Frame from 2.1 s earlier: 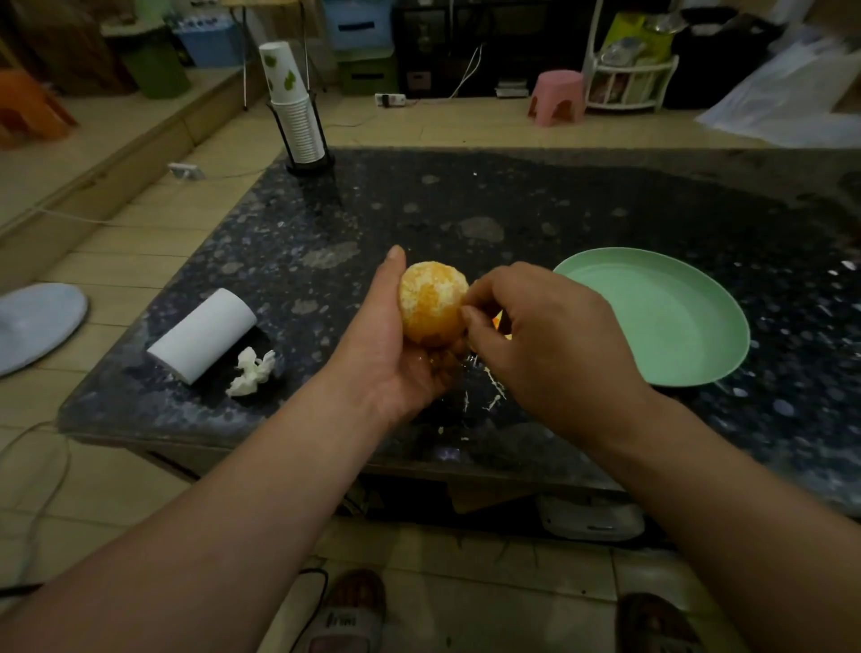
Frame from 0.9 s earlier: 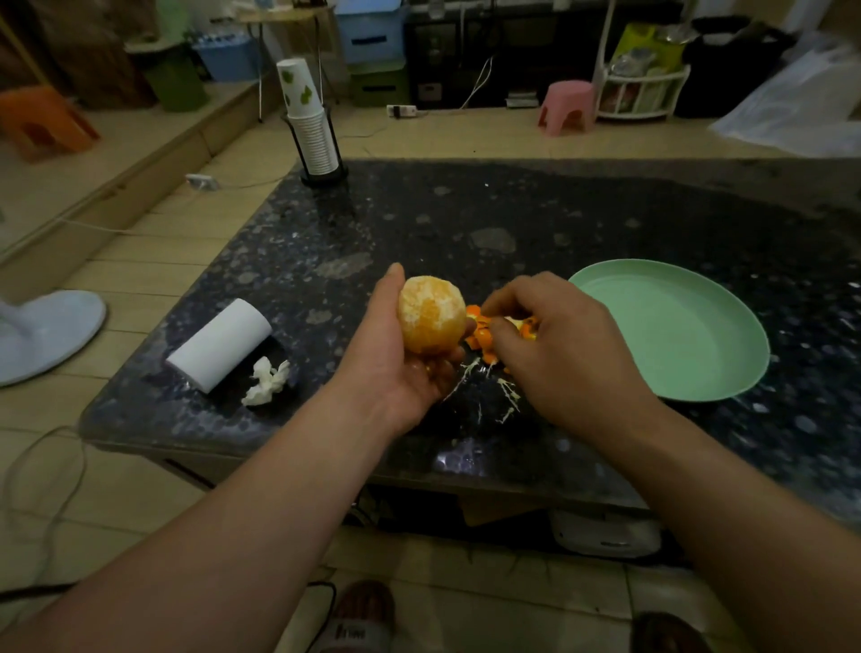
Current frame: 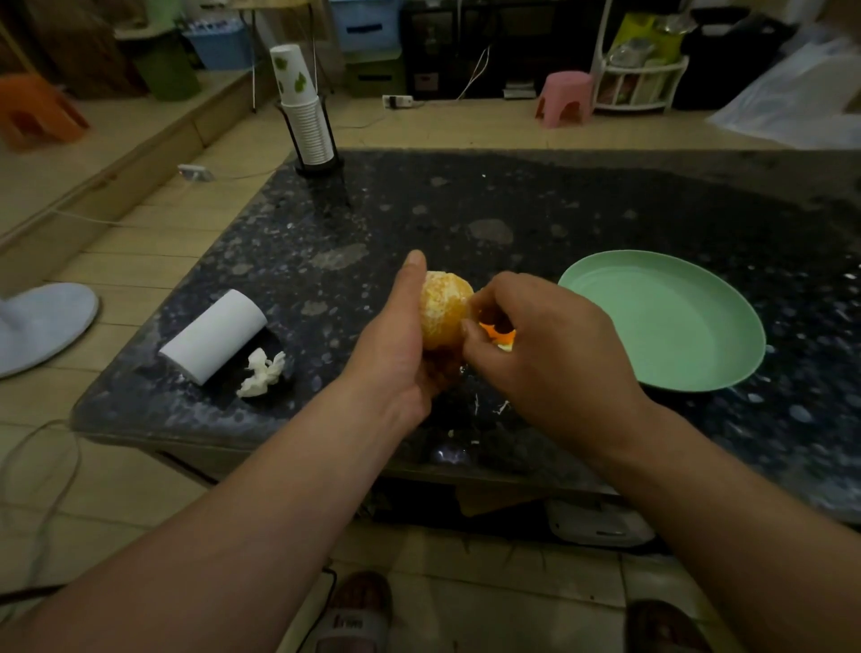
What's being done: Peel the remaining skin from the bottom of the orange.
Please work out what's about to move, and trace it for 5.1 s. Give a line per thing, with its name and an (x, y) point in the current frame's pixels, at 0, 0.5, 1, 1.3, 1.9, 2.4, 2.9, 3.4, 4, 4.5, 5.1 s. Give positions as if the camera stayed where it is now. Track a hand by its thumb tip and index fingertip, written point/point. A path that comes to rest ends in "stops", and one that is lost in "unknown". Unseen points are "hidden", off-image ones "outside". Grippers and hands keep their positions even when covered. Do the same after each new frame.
left hand: (429, 254)/(461, 298) (425, 254)/(462, 299) (430, 254)/(462, 300) (428, 254)/(459, 299) (440, 258)/(461, 299) (438, 256)/(463, 301) (441, 252)/(477, 296) (428, 243)/(473, 285) stops
right hand: (469, 323)/(482, 321) (461, 325)/(477, 313) (487, 308)/(485, 310) (466, 328)/(478, 316) (479, 320)/(482, 303) (474, 331)/(482, 309) (489, 319)/(489, 295) (479, 314)/(482, 297) (476, 312)/(482, 298) (475, 311)/(477, 280) (480, 310)/(489, 305)

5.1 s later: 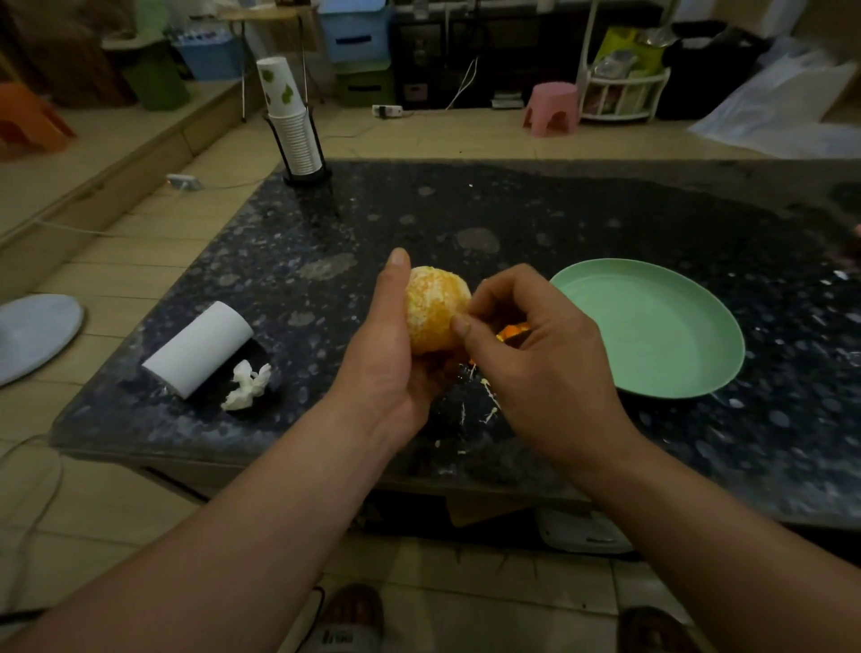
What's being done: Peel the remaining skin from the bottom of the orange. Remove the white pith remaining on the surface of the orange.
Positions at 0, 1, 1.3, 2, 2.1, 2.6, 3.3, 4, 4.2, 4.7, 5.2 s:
left hand: (407, 255)/(453, 296) (412, 255)/(453, 300) (410, 256)/(450, 300) (410, 245)/(433, 286) (415, 244)/(436, 287) (401, 243)/(438, 283) (408, 248)/(441, 290) (402, 251)/(435, 293) (405, 252)/(434, 295) (409, 251)/(442, 290) (385, 260)/(430, 297)
right hand: (462, 321)/(471, 316) (463, 326)/(465, 319) (459, 327)/(457, 315) (465, 323)/(468, 316) (469, 322)/(473, 322) (479, 319)/(483, 310) (474, 333)/(493, 342) (462, 331)/(471, 326) (461, 328)/(472, 331) (485, 320)/(500, 330) (476, 356)/(473, 340)

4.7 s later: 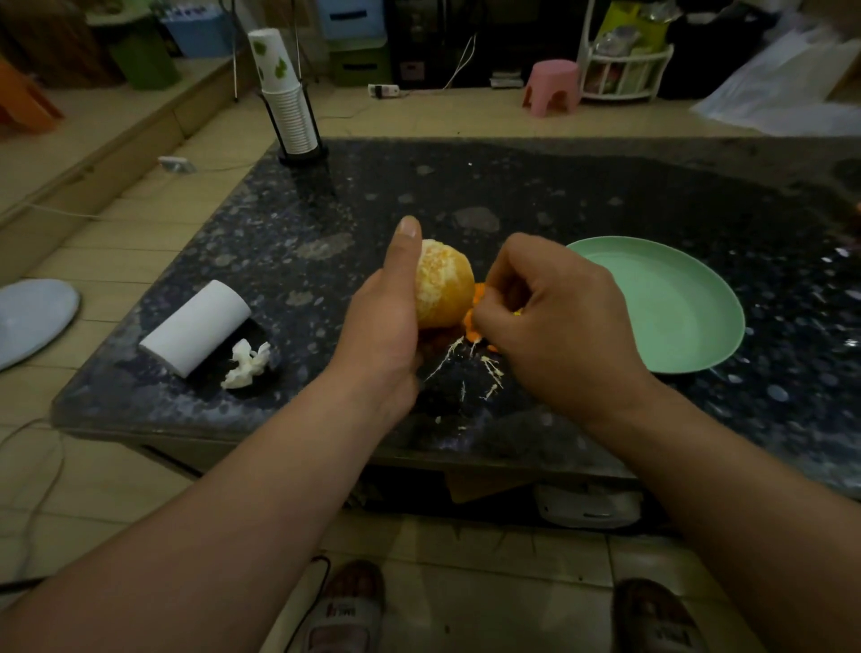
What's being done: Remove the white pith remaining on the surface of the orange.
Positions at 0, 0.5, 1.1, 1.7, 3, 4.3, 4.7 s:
peeled orange: (441, 284) (418, 289) (432, 287) (417, 289) (440, 289) (429, 269) (431, 272)
left hand: (409, 224)/(442, 265) (385, 234)/(430, 273) (408, 228)/(433, 256) (389, 235)/(423, 266) (444, 263)/(441, 258) (430, 242)/(424, 242) (417, 245)/(424, 251)
right hand: (487, 293)/(501, 303) (477, 332)/(473, 317) (468, 300)/(470, 313) (490, 334)/(490, 339) (476, 300)/(493, 311) (466, 279)/(458, 313) (471, 294)/(465, 305)

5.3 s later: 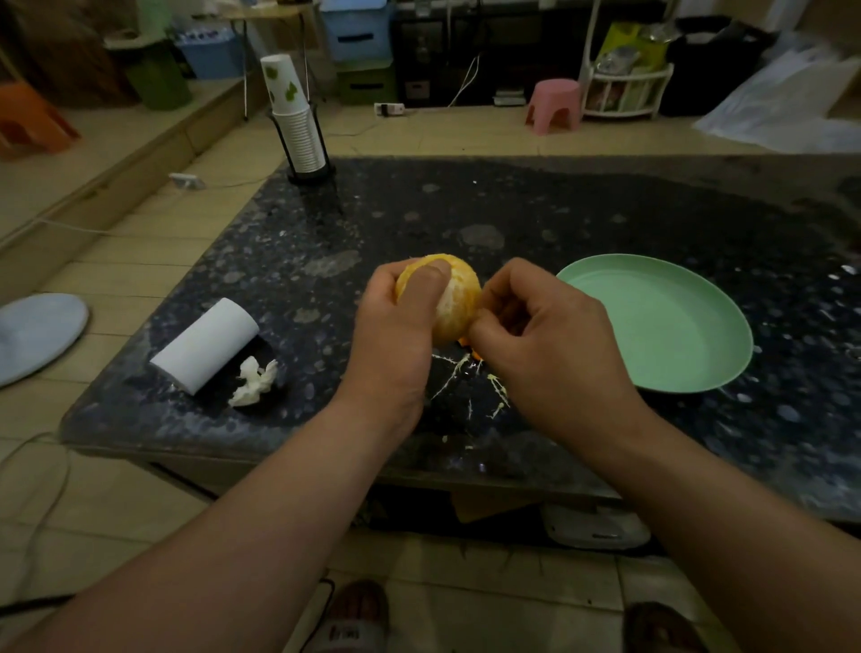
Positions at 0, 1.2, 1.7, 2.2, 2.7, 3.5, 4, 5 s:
left hand: (439, 268)/(436, 267) (435, 264)/(428, 257) (431, 255)/(423, 255) (443, 259)/(431, 254) (434, 257)/(426, 254) (443, 266)/(434, 261) (417, 260)/(437, 268) (424, 257)/(440, 275)
right hand: (472, 316)/(484, 323) (469, 310)/(457, 338) (463, 306)/(451, 331) (468, 321)/(460, 340) (466, 315)/(457, 338) (475, 311)/(483, 323) (472, 313)/(477, 314) (455, 320)/(468, 306)

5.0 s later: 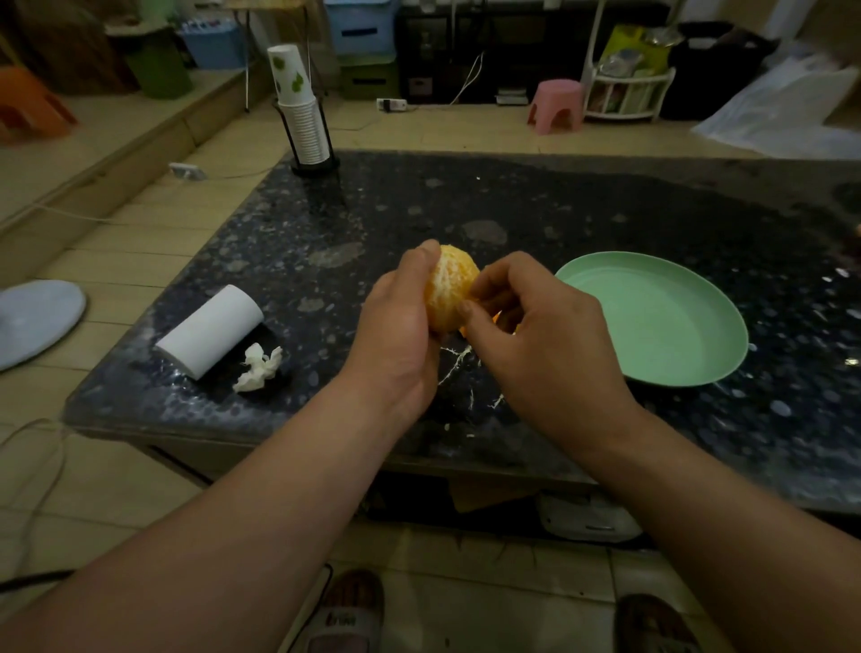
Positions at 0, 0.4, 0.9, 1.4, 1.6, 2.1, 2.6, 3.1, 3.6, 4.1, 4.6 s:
peeled orange: (448, 288) (447, 286) (437, 292) (424, 293) (427, 293) (464, 258) (453, 272) (451, 277) (450, 274) (452, 277) (445, 271)
left hand: (433, 246)/(447, 266) (464, 252)/(442, 263) (411, 243)/(440, 264) (401, 261)/(417, 276) (405, 265)/(432, 269) (424, 235)/(457, 250) (434, 254)/(469, 251) (443, 255)/(447, 251) (435, 260)/(463, 258) (444, 256)/(460, 262) (416, 236)/(463, 258)
right hand: (462, 308)/(476, 295) (475, 302)/(490, 310) (506, 282)/(530, 334) (474, 329)/(489, 345) (472, 324)/(482, 338) (484, 282)/(501, 249) (475, 296)/(490, 253) (478, 299)/(481, 278) (477, 298)/(491, 282) (483, 292)/(489, 291) (480, 303)/(487, 303)

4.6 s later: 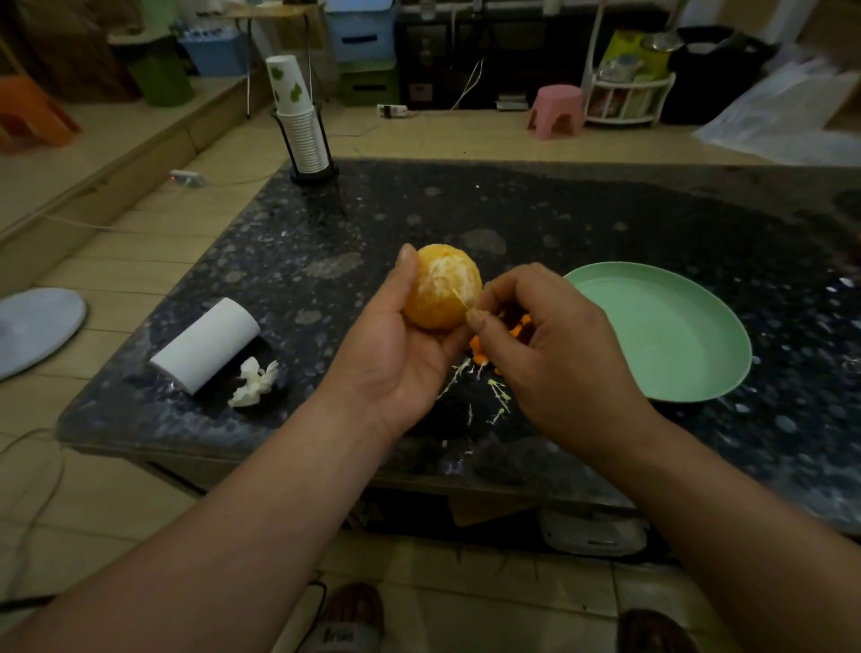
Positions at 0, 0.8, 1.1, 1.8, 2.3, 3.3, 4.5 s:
left hand: (411, 252)/(460, 273) (401, 250)/(433, 269) (422, 258)/(448, 270) (438, 268)/(471, 275) (434, 265)/(466, 274) (450, 267)/(456, 272) (452, 274)/(447, 264)
right hand: (476, 320)/(483, 321) (473, 358)/(500, 382) (486, 332)/(494, 337) (470, 323)/(471, 290) (471, 321)/(490, 306) (482, 317)/(483, 308) (486, 314)/(486, 304)

